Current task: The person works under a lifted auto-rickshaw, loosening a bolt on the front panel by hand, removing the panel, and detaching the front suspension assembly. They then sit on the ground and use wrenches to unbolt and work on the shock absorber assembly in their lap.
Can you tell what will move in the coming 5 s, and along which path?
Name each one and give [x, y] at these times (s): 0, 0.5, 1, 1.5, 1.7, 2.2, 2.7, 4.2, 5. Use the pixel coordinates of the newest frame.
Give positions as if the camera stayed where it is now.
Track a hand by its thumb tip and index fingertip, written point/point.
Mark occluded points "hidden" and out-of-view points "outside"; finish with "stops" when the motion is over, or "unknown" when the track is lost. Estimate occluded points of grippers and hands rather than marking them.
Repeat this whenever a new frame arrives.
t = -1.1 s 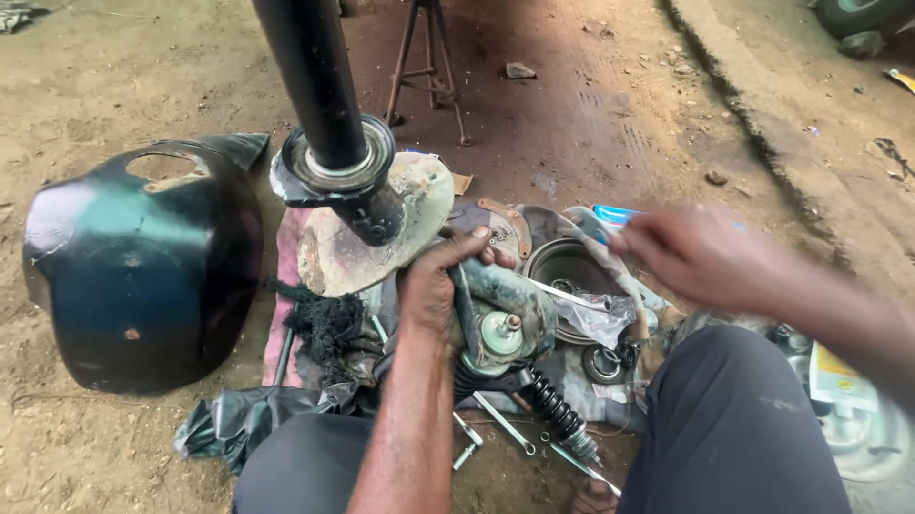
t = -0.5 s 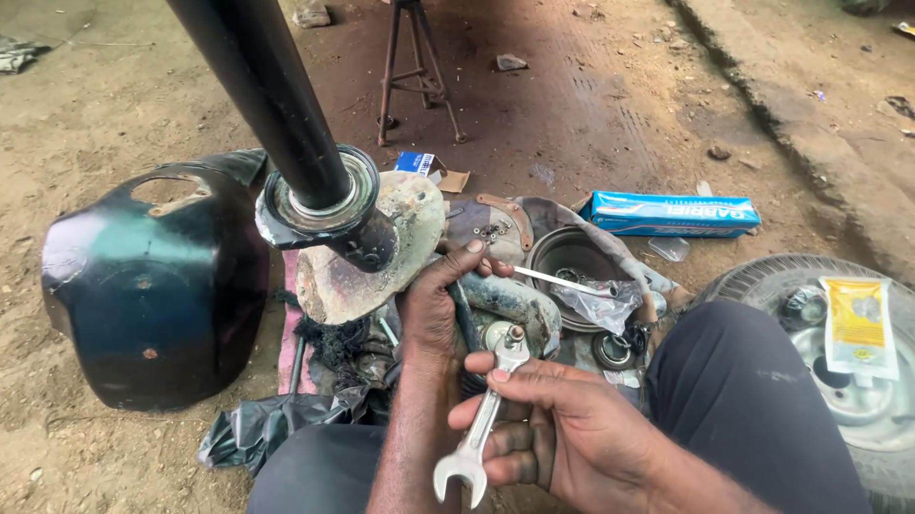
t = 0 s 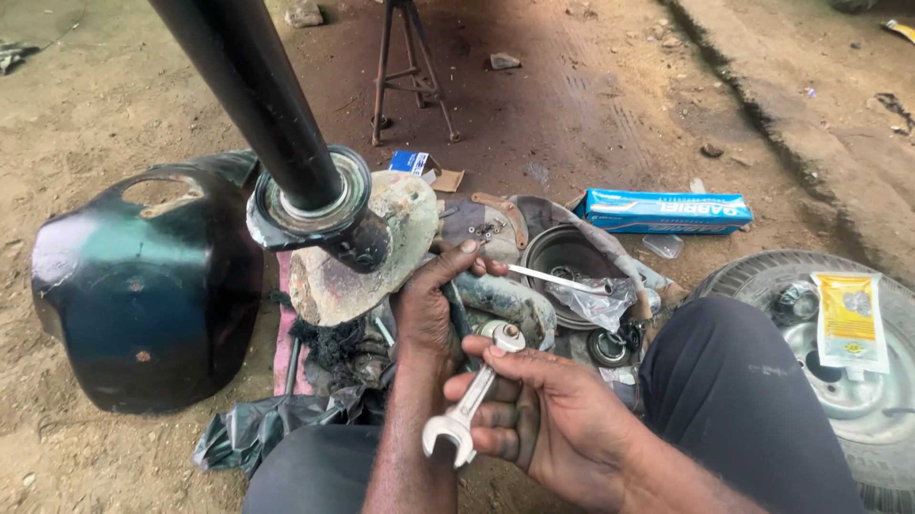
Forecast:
front suspension assembly with black steering tube: [379, 261] [381, 259] [366, 276] [371, 262] [372, 267] [365, 266] [335, 288] [366, 260] [363, 277]
large silver open-ended wrench: [476, 394] [482, 398] [565, 358] [489, 275] [481, 270] [476, 352] [532, 322] [481, 347] [553, 290]
small metal nut: [510, 334] [514, 330] [505, 329] [496, 337] [494, 329] [494, 325] [477, 312] [492, 307] [515, 301]
left hand: [468, 246]/[461, 263] [471, 244]/[466, 261] [456, 254]/[457, 268] [462, 257]/[462, 263] [462, 259]/[456, 247] [453, 248]/[452, 252] [424, 250]/[428, 264] [453, 242]/[453, 244] [382, 273]/[411, 258]
right hand: [506, 350]/[467, 349] [507, 352]/[478, 349] [581, 371]/[570, 381] [418, 160]/[455, 177] [384, 197]/[438, 205] [390, 493]/[402, 462] [549, 341]/[541, 314] [378, 512]/[402, 468] [469, 260]/[482, 252]

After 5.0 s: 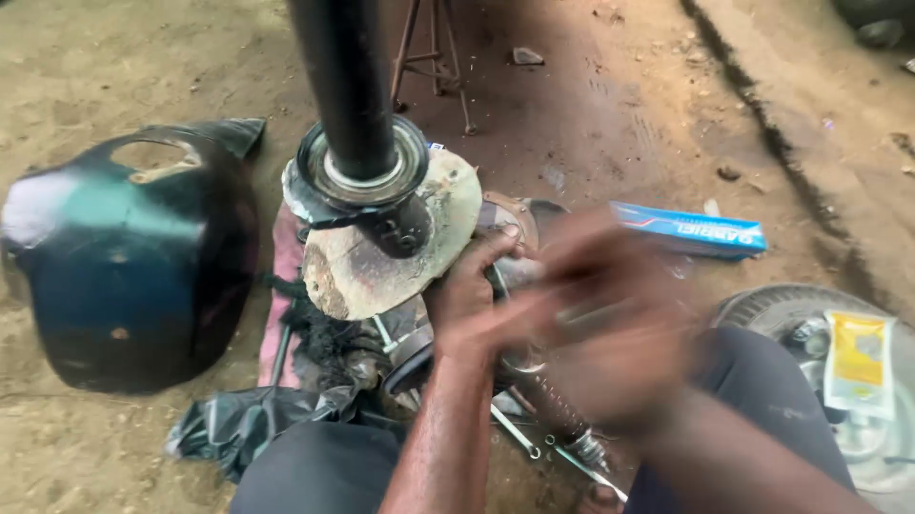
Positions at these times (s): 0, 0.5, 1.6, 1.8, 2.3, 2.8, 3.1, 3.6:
front suspension assembly with black steering tube: [406, 250] [426, 239] [431, 246] [444, 248] [402, 244] [399, 247] [393, 247] [385, 252]
large silver open-ended wrench: [614, 297] [663, 268] [587, 267] [610, 277] [696, 315] hidden hidden hidden
small metal nut: [568, 302] [579, 299] [574, 324] [567, 318] [553, 301] [548, 308] hidden hidden
left hand: [428, 249]/[460, 237] [524, 221]/[518, 230] [528, 231]/[522, 239] [550, 239]/[534, 212] [503, 225]/[501, 229] [495, 226]/[490, 231] [494, 227]/[492, 233] [487, 228]/[489, 234]
right hand: [561, 260]/[564, 249] [869, 160]/[773, 230] [622, 126]/[632, 167] [503, 141]/[507, 162] [704, 261]/[682, 277] [558, 323]/[539, 305] [553, 315]/[560, 308] [586, 276]/[584, 252]

